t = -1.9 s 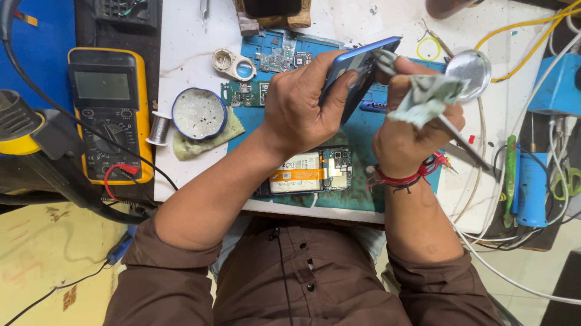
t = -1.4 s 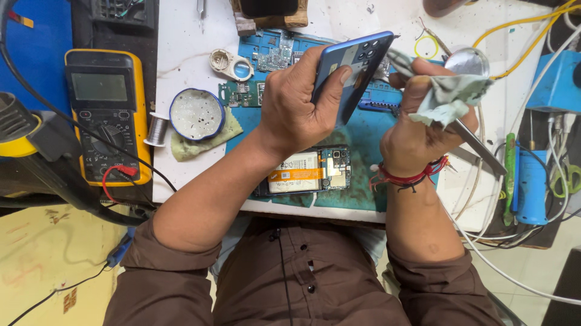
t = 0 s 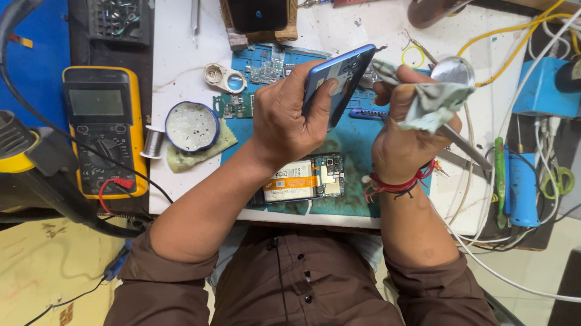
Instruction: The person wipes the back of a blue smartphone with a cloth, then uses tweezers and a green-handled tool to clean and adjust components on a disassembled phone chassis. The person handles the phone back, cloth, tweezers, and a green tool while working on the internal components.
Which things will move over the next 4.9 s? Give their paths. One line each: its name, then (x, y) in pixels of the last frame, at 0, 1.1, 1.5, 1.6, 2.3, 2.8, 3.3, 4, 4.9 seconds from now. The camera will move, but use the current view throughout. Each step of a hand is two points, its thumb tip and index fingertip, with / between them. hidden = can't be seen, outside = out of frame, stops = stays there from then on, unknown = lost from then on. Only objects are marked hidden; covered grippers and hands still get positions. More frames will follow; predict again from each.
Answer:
pale green cleaning cloth: (428, 101) (394, 113) (420, 112) (407, 115) (378, 116) (390, 112) (422, 97) (391, 117) (396, 110)
metal tweezers: (456, 138) (422, 145) (437, 147) (429, 148) (401, 149) (419, 145) (452, 127) (423, 149) (430, 142)
left hand: (332, 80)/(327, 68) (336, 86)/(342, 61) (327, 78)/(333, 55) (327, 78)/(331, 53) (332, 82)/(335, 59) (332, 83)/(336, 61) (332, 83)/(335, 61) (336, 88)/(340, 63) (334, 89)/(339, 64)
right hand: (401, 93)/(421, 80) (378, 101)/(387, 86) (399, 96)/(405, 71) (396, 100)/(393, 73) (357, 88)/(367, 72) (370, 94)/(380, 75) (393, 87)/(401, 73) (366, 86)/(378, 72) (376, 99)/(398, 78)

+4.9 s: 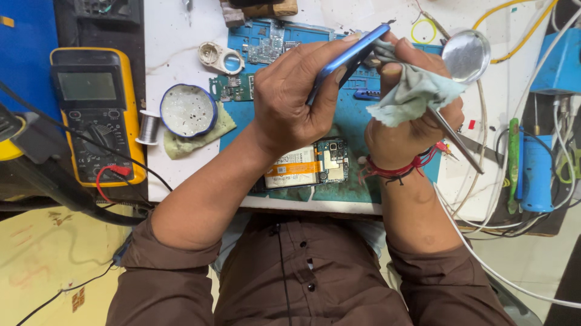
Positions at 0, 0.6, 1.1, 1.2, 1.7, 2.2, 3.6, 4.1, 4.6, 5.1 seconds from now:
blue phone back cover: (350, 58) (338, 53) (338, 54) (342, 53) (342, 53) (343, 52) (312, 43) (306, 51) (309, 54) (313, 62)
pale green cleaning cloth: (410, 92) (396, 91) (394, 88) (396, 87) (399, 89) (475, 71) (408, 61) (401, 62) (401, 59) (370, 104)
metal tweezers: (447, 129) (429, 125) (432, 120) (431, 120) (434, 121) (494, 117) (401, 25) (397, 26) (400, 23) (364, 80)
left hand: (341, 69)/(348, 40) (331, 56)/(334, 30) (332, 56)/(336, 33) (332, 57)/(336, 33) (332, 57)/(336, 33) (343, 86)/(360, 64) (335, 84)/(353, 80) (341, 91)/(361, 86) (343, 98)/(361, 89) (330, 68)/(328, 59)
right hand: (388, 80)/(414, 55) (375, 70)/(398, 56) (374, 68)/(393, 53) (374, 68)/(392, 52) (382, 73)/(400, 56) (450, 63)/(457, 42) (389, 61)/(379, 79) (379, 61)/(373, 78) (384, 61)/(377, 69) (346, 87)/(354, 71)

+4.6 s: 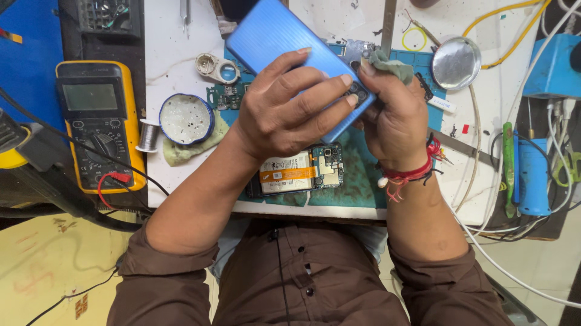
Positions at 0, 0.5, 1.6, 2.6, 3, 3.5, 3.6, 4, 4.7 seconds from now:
blue phone back cover: (301, 63) (305, 71) (303, 74) (350, 61) stops
pale green cleaning cloth: (390, 67) (361, 111) (352, 116) (466, 43) (380, 170) (325, 180) (324, 180) (323, 181) (355, 196)
metal tweezers: (388, 32) (354, 88) (346, 100) (391, 161) (408, 183) (347, 206) (347, 206) (344, 207) (389, 219)
left hand: (333, 106)/(351, 97) (319, 78)/(316, 69) (313, 79)/(309, 76) (293, 157)/(286, 130) (303, 204)/(287, 163) (305, 202)/(290, 155) (305, 201)/(290, 154) (306, 199)/(291, 154) (307, 210)/(296, 175)
right hand: (374, 69)/(368, 76) (337, 95)/(344, 79) (335, 102)/(345, 96) (468, 44)/(438, 31) (374, 166)/(370, 151) (322, 183)/(326, 172) (320, 182)/(323, 170) (319, 180)/(320, 169) (348, 197)/(350, 188)

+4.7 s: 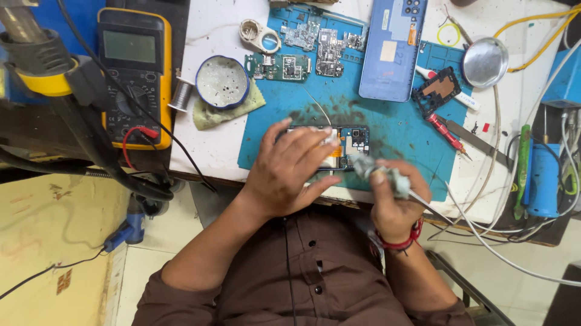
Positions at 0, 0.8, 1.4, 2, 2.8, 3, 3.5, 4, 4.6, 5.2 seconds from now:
pale green cleaning cloth: (381, 172) (366, 142) (389, 166) (375, 150) (390, 156) (386, 170) (369, 180) (378, 181) (329, 183) (329, 184)
metal tweezers: (413, 195) (392, 167) (407, 169) (407, 142) (420, 156) (418, 184) (401, 195) (410, 197) (364, 201) (357, 211)
open phone chassis with battery: (320, 148) (313, 142) (321, 132) (323, 128) (325, 129) (323, 128) (322, 128) (324, 128) stops
left hand: (337, 180)/(335, 141) (327, 196)/(306, 165) (322, 187)/(302, 130) (326, 182)/(322, 160) (327, 185)/(320, 159) (324, 186)/(319, 159) (323, 181)/(319, 160) (324, 183)/(319, 155) (326, 186)/(310, 158) (324, 187)/(311, 159)
right hand: (375, 173)/(377, 165) (361, 143)/(368, 128) (385, 162)/(377, 156) (370, 141)/(368, 151) (391, 147)/(384, 151) (386, 169)/(383, 163) (367, 174)/(367, 172) (376, 177)/(373, 175) (331, 187)/(335, 178) (334, 191)/(332, 178)

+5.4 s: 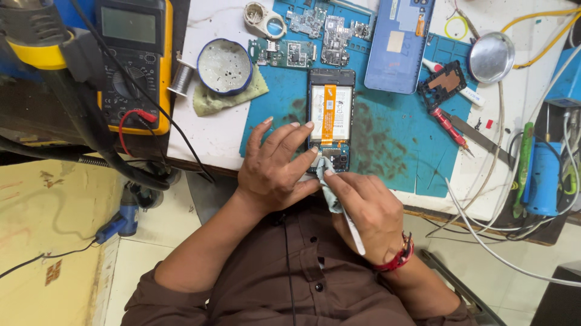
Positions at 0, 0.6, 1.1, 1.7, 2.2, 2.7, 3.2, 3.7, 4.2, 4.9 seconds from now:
pale green cleaning cloth: (327, 179) (321, 180) (325, 179) (422, 170) (419, 153) (396, 143) (392, 144) (387, 145) (386, 146) (373, 195)
metal tweezers: (346, 216) (336, 213) (346, 208) (453, 199) (445, 157) (425, 149) (425, 151) (419, 152) (418, 155) (406, 204)
open phone chassis with battery: (330, 120) (330, 118) (332, 118) (324, 122) (316, 135) (321, 135) stops
left hand: (321, 175)/(312, 150) (312, 174)/(313, 151) (318, 175)/(314, 150) (306, 156)/(357, 112) (347, 165)/(324, 100) (341, 164)/(328, 106) (341, 163)/(327, 107) (341, 163)/(326, 107) (341, 164)/(327, 109) (332, 193)/(348, 177)
right hand: (341, 200)/(328, 171) (334, 207)/(321, 171) (342, 195)/(331, 169) (419, 173)/(422, 158) (410, 149)/(397, 147) (387, 140)/(384, 142) (386, 139)/(385, 141) (383, 139)/(381, 141) (383, 140)/(382, 144) (375, 198)/(365, 187)

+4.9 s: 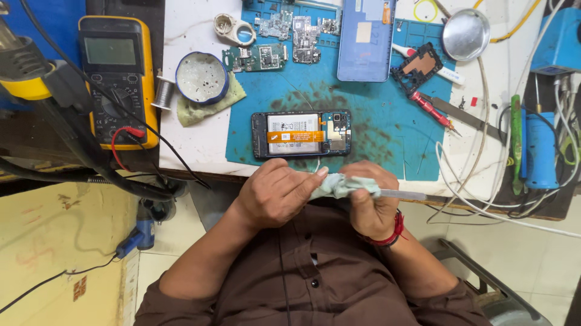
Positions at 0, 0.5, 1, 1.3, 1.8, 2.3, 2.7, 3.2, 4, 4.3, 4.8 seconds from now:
pale green cleaning cloth: (343, 186) (341, 190) (234, 30) stops
metal tweezers: (383, 193) (411, 201) (406, 180) (410, 162) (390, 168) (376, 174) (369, 176) (364, 176) (360, 178) (369, 176) (366, 175)
left hand: (314, 188)/(324, 171) (306, 183)/(311, 175) (297, 122)/(263, 66) (307, 163)/(300, 110) (311, 164)/(292, 117) (313, 162)/(293, 118) (313, 163)/(294, 123) (315, 162)/(293, 139) (314, 163)/(288, 151) stops
right hand: (352, 189)/(345, 179) (473, 219)/(418, 195) (378, 164)/(386, 159) (380, 158)/(385, 146) (362, 149)/(373, 139) (351, 153)/(362, 146) (348, 155)/(357, 143) (346, 155)/(352, 143) (344, 158)/(346, 147) (348, 157)/(358, 145) (346, 154)/(355, 141)

